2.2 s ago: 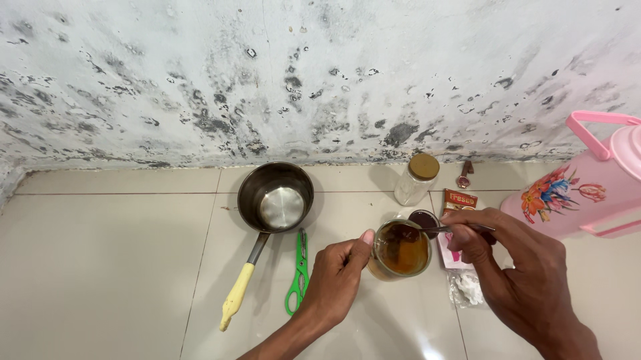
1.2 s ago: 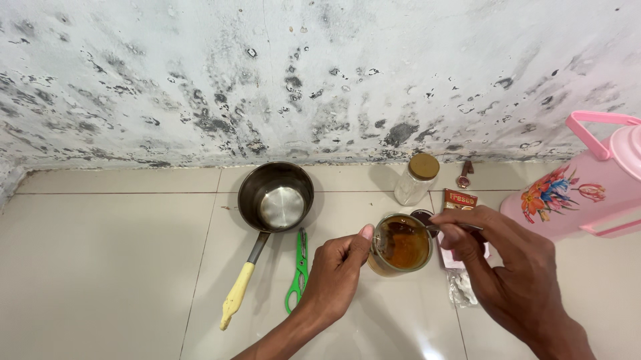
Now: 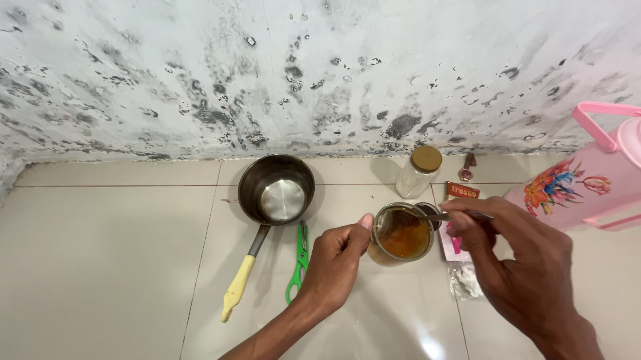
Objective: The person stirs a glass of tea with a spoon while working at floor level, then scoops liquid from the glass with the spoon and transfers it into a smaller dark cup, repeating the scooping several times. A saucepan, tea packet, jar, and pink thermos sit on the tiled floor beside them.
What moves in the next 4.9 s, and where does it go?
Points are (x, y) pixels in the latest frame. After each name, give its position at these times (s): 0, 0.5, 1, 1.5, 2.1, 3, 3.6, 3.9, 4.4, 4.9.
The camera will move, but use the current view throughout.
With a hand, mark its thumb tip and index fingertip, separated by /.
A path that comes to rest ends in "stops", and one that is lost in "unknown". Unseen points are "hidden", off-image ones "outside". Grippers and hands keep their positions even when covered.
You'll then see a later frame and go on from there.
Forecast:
metal spoon: (439, 216) (425, 235) (436, 219) (440, 235) (483, 233) (446, 235) (444, 234) (443, 241) (432, 235) (434, 240)
right hand: (457, 216)/(453, 206) (440, 234)/(435, 222) (454, 215)/(451, 205) (458, 233)/(455, 222) (518, 226)/(514, 219) (465, 238)/(459, 224) (460, 241)/(453, 220) (459, 246)/(456, 231) (453, 247)/(442, 227) (449, 246)/(443, 229)

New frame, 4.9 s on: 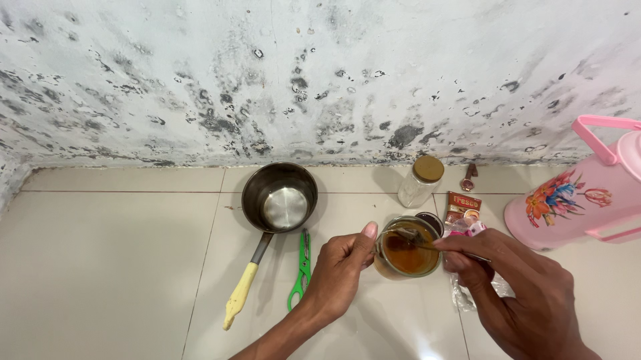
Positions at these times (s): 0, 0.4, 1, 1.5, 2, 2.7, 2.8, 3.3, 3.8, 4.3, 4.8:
metal spoon: (437, 248) (443, 245) (441, 258) (438, 242) (438, 253) (429, 239) (429, 245) (449, 246) (468, 242) (444, 237) (434, 243)
right hand: (452, 254)/(446, 237) (464, 254)/(454, 236) (454, 260)/(451, 243) (455, 242)/(452, 225) (457, 252)/(453, 235) (445, 248)/(441, 228) (445, 252)/(438, 232) (469, 241)/(472, 230) (488, 238)/(495, 231) (457, 242)/(458, 229) (454, 236)/(445, 228)

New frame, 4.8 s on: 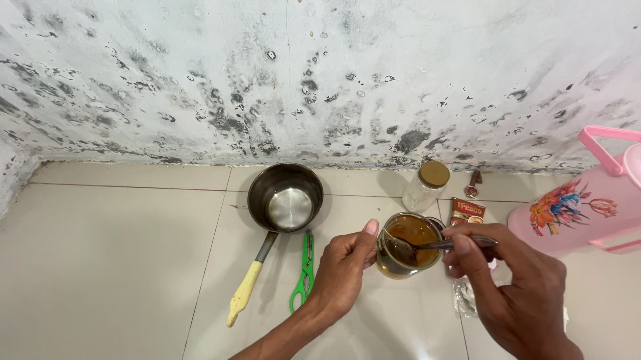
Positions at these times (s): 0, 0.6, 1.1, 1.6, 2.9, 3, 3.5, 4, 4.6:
metal spoon: (442, 245) (443, 234) (442, 244) (445, 243) (452, 233) (455, 233) (456, 251) (459, 246) (454, 238)
right hand: (461, 238)/(453, 230) (455, 236)/(454, 225) (457, 242)/(456, 235) (466, 237)/(458, 230) (473, 232)/(467, 223) (474, 233)/(471, 223) (474, 246)/(469, 238) (477, 240)/(477, 233) (473, 237)/(466, 226)

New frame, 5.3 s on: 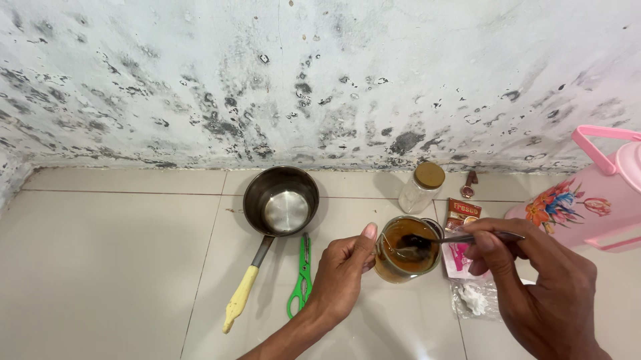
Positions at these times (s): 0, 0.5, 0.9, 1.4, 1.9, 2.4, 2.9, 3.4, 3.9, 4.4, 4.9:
glass mug of amber tea: (409, 248) (408, 249) (409, 248) (414, 252) (411, 251) (408, 249) (401, 246) (392, 243) (380, 236) (374, 241) (373, 240)
metal spoon: (459, 239) (450, 236) (453, 245) (456, 233) (456, 240) (479, 238) (482, 240) (462, 239) (445, 234) (427, 230) (417, 236)
left hand: (373, 227)/(351, 266) (373, 228)/(350, 267) (372, 227)/(351, 265) (377, 229)/(355, 267) (375, 228)/(352, 267) (372, 227)/(352, 265) (366, 225)/(347, 262) (360, 225)/(343, 259) (351, 223)/(336, 255) (350, 233)/(342, 259) (351, 235)/(346, 259)
right hand: (482, 235)/(475, 226) (470, 234)/(459, 225) (476, 235)/(467, 232) (472, 231)/(465, 223) (483, 235)/(469, 226) (515, 239)/(507, 226) (516, 241)/(512, 228) (488, 242)/(486, 232) (475, 237)/(466, 226) (456, 236)/(448, 226) (434, 243)/(430, 233)

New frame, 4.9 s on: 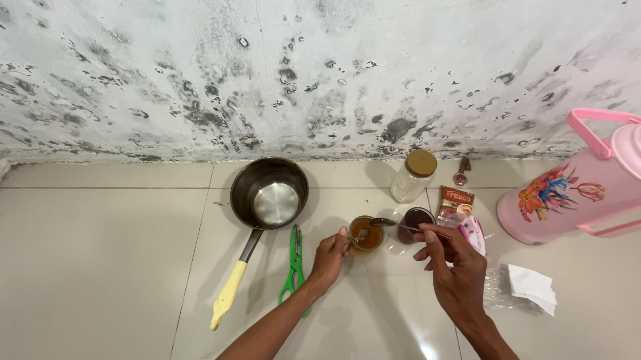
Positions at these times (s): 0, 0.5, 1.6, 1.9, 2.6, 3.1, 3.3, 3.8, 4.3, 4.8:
metal spoon: (411, 229) (406, 228) (398, 228) (399, 228) (402, 237) (436, 217) (462, 218) (475, 223) (487, 224) (504, 223)
glass of dark tea: (416, 224) (416, 224) (416, 224) (416, 224) (416, 224) (416, 224) (416, 224) (416, 224) (436, 216) (473, 233)
left hand: (344, 228)/(339, 253) (346, 230)/(344, 253) (349, 227)/(350, 252) (350, 227)/(352, 251) (338, 230)/(338, 238) (353, 252)/(348, 255) (395, 275)/(385, 260) (430, 248)/(395, 212) (430, 230)/(401, 204) (449, 254)/(424, 217)
right hand: (428, 236)/(424, 226) (427, 239)/(423, 228) (411, 238)/(408, 230) (412, 237)/(408, 229) (406, 244)/(402, 233) (468, 225)/(459, 217) (502, 223)/(489, 217) (511, 225)/(499, 221) (524, 228)/(512, 223) (544, 221)/(532, 218)

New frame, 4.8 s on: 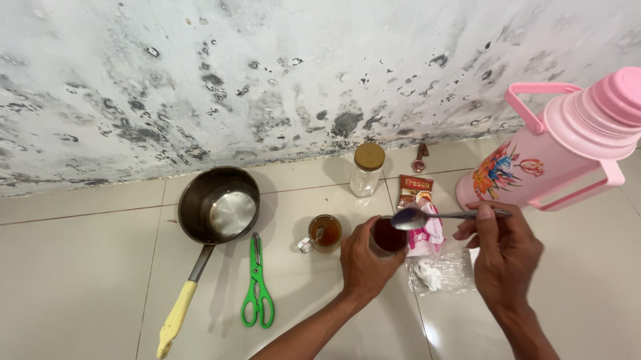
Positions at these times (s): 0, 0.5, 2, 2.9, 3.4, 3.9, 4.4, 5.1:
metal spoon: (449, 215) (427, 241) (394, 269) (392, 249) (387, 229) (403, 236) (416, 228) (440, 210)
glass of dark tea: (388, 237) (355, 267) (301, 293) (293, 285) (288, 290) (295, 307) (297, 317) (280, 304)
left hand: (406, 250)/(378, 215) (386, 282)/(357, 234) (353, 309)/(315, 246) (344, 307)/(308, 237) (344, 310)/(309, 239) (351, 331)/(318, 254) (353, 348)/(322, 255) (347, 331)/(312, 241)
right hand: (484, 209)/(474, 207) (462, 231)/(452, 227) (430, 250)/(415, 249) (425, 225)/(410, 227) (422, 208)/(404, 209) (458, 194)/(437, 204) (480, 174)/(456, 191) (509, 162)/(488, 184)

